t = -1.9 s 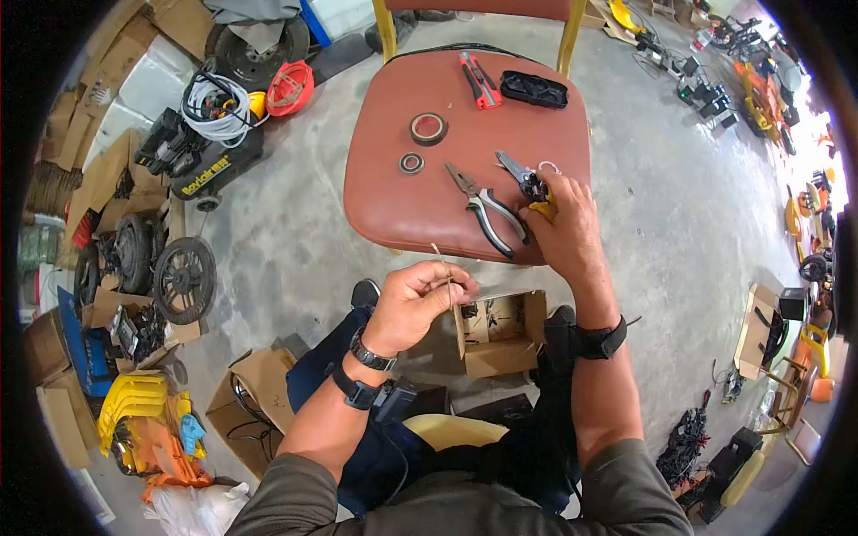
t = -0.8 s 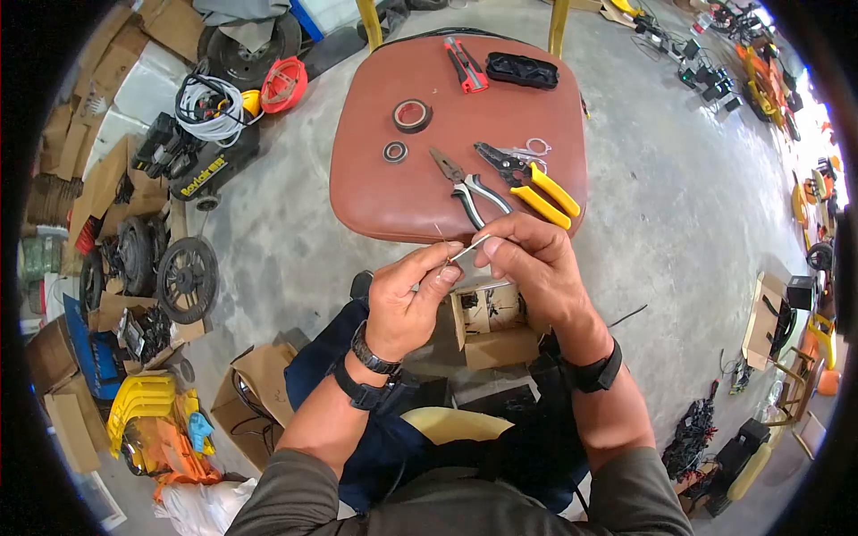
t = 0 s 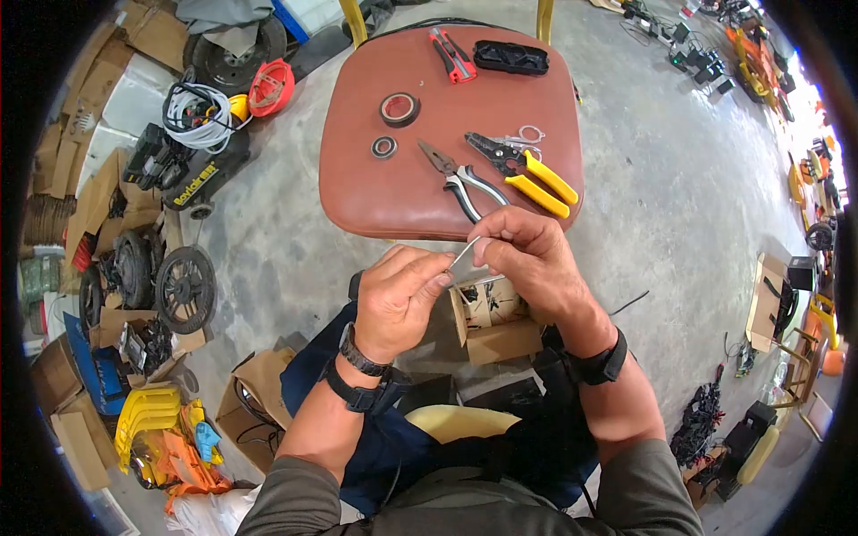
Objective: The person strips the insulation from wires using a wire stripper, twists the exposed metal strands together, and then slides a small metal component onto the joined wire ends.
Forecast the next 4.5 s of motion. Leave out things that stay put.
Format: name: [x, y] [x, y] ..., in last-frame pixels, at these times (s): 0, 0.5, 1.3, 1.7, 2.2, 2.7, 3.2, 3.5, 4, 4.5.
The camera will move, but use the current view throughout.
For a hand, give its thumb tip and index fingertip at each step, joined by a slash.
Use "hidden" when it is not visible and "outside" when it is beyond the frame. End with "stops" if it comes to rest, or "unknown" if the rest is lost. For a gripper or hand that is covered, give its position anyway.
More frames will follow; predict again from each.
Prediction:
left hand: [446, 274]/[449, 258] [450, 277]/[453, 260] [457, 282]/[458, 267] [455, 285]/[458, 269] [456, 283]/[460, 270] [449, 280]/[454, 272] [440, 271]/[448, 277] stops
right hand: [482, 251]/[471, 244] [484, 250]/[475, 248] [484, 249]/[479, 249] [487, 250]/[482, 251] [486, 252]/[479, 251] [483, 249]/[477, 247] [479, 250]/[474, 245] [479, 255]/[473, 247] [488, 266]/[481, 261] [477, 271]/[475, 261]

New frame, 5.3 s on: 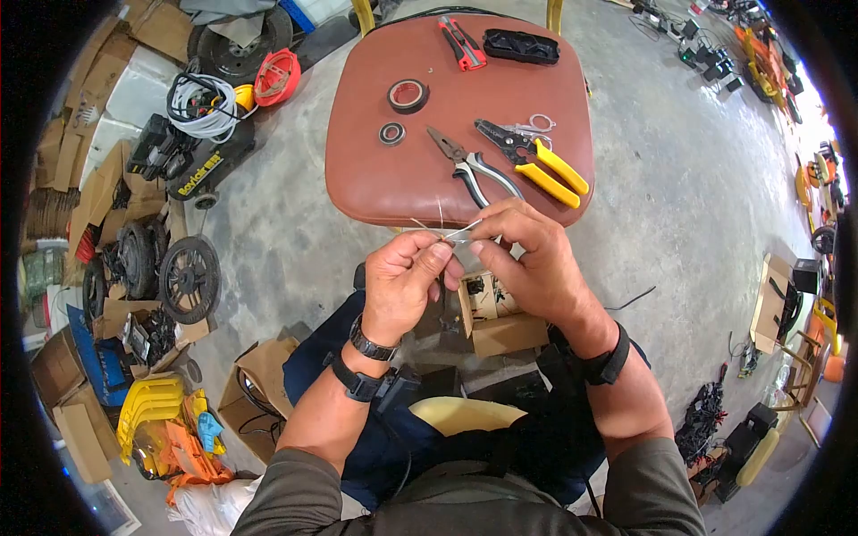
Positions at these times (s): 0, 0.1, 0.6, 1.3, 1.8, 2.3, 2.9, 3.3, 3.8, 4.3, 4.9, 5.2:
short black cable with stripped wire ends: [444, 241] [446, 242] [462, 253] [458, 249] [467, 255] [455, 249] [457, 251] [446, 250] [456, 266] [469, 276] [473, 270] [469, 264]
left hand: [443, 245]/[450, 252] [445, 248]/[454, 252] [453, 259]/[465, 253] [455, 258]/[455, 250] [463, 266]/[462, 259] [453, 256]/[454, 250] [456, 261]/[457, 256] [444, 261]/[446, 255] [456, 274]/[456, 267] [466, 288]/[468, 282] [470, 278]/[473, 271] [466, 275]/[469, 268]
right hand: [485, 246]/[481, 235] [486, 243]/[484, 233] [494, 236]/[491, 229] [479, 261]/[478, 255] [501, 233]/[501, 228] [484, 259]/[478, 257] [492, 263]/[491, 256] [522, 320]/[517, 313] [529, 320]/[529, 314] [498, 301]/[496, 268] [501, 269]/[498, 263] [498, 267]/[496, 264]

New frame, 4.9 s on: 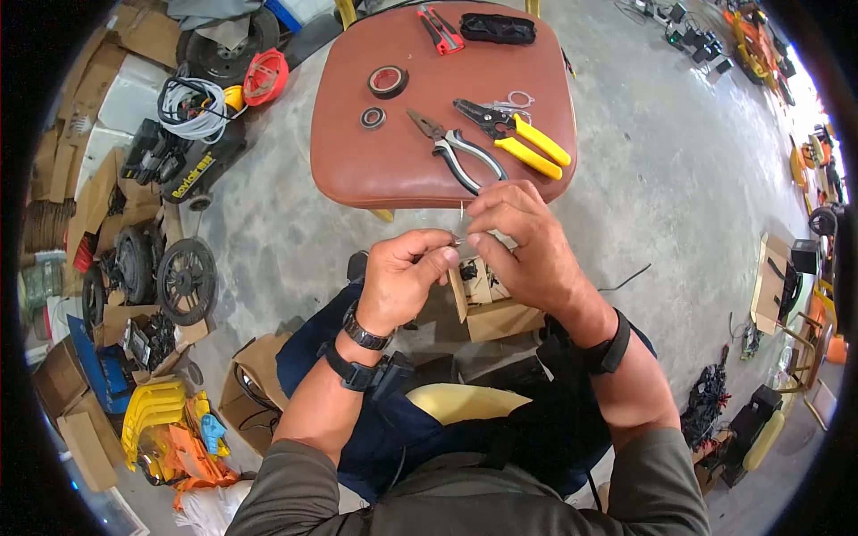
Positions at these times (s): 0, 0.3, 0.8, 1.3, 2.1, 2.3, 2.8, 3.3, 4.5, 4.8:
short black cable with stripped wire ends: [454, 243] [450, 237] [456, 245] [467, 268] [469, 266] [458, 249] [462, 258] [440, 232] [464, 263] [461, 256]
left hand: [452, 252]/[456, 245] [449, 250]/[452, 243] [455, 255]/[458, 250] [463, 278]/[464, 270] [468, 275]/[466, 270] [457, 260]/[456, 253] [460, 267]/[460, 259] [434, 239]/[438, 232] [462, 269]/[467, 261] [456, 262]/[458, 254]
right hand: [482, 239]/[478, 233] [479, 238]/[476, 234] [486, 235]/[482, 228] [482, 252]/[477, 248] [487, 246]/[486, 239] [486, 240]/[484, 235] [505, 211]/[504, 207] [504, 274]/[504, 265] [486, 265]/[479, 266] [491, 247]/[487, 248]

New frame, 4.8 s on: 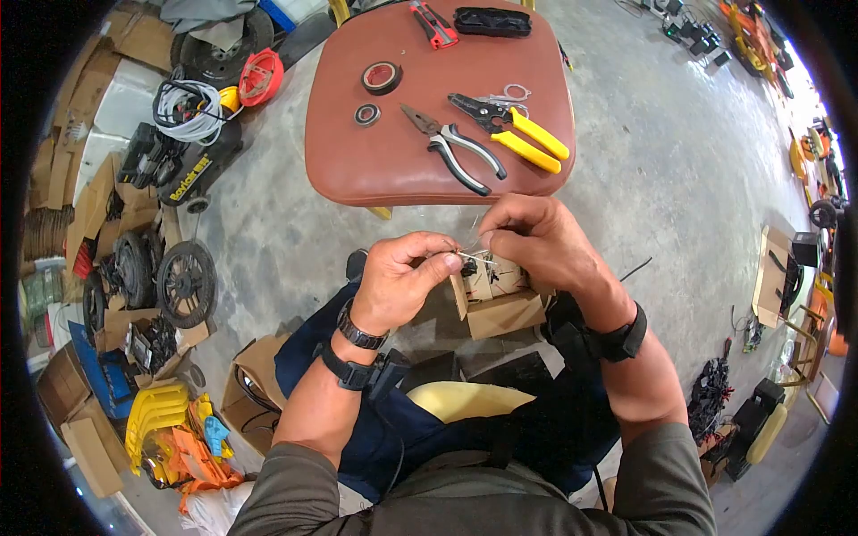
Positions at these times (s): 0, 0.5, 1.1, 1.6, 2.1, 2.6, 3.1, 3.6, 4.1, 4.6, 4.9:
right hand: [489, 243]/[485, 244] [473, 256]/[468, 252] [487, 235]/[484, 232] [478, 256]/[473, 250] [490, 234]/[488, 229] [492, 230]/[489, 227] [476, 259]/[469, 255] [491, 238]/[491, 233] [498, 231]/[495, 228] [480, 266]/[480, 265] [514, 218]/[513, 213]

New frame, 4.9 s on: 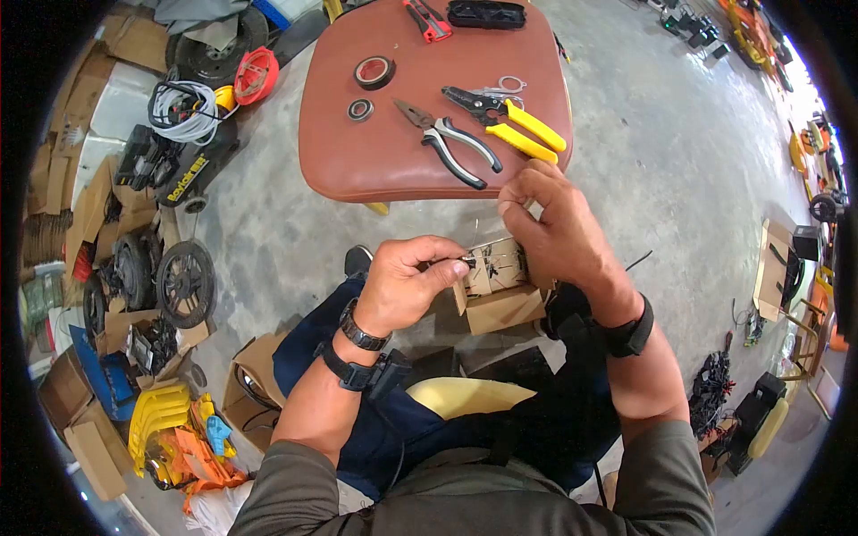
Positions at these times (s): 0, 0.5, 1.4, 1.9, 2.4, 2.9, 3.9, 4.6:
short black cable with stripped wire ends: [464, 257] [447, 241] [460, 250] [457, 244] [460, 249] [463, 252] [457, 245] [455, 242]
left hand: [461, 267]/[463, 259] [445, 248]/[447, 242] [457, 257]/[459, 252] [455, 254]/[457, 249] [460, 258]/[459, 249] [462, 260]/[463, 253] [456, 254]/[457, 246] [455, 253]/[457, 246]
right hand: [509, 211]/[509, 207] [513, 259]/[504, 252] [489, 241]/[487, 235] [483, 245]/[481, 239] [494, 231]/[488, 229] stops

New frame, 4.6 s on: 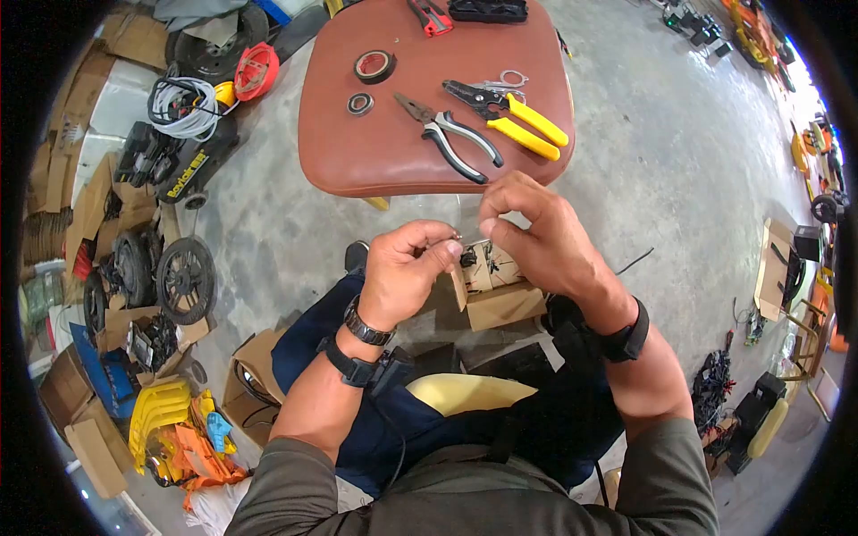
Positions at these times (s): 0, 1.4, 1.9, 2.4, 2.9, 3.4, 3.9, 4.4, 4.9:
left hand: [455, 249]/[458, 241] [449, 250]/[454, 243] [453, 251]/[457, 246] [443, 242]/[444, 231] [450, 247]/[445, 238] [452, 252]/[451, 244] stops
right hand: [494, 226]/[491, 220] [483, 236]/[473, 206] [492, 226]/[484, 184] [489, 212]/[484, 197] [479, 232]/[475, 224] [478, 230]/[477, 222] [487, 214]/[478, 219] [485, 228]/[479, 225] [484, 226]/[479, 226]

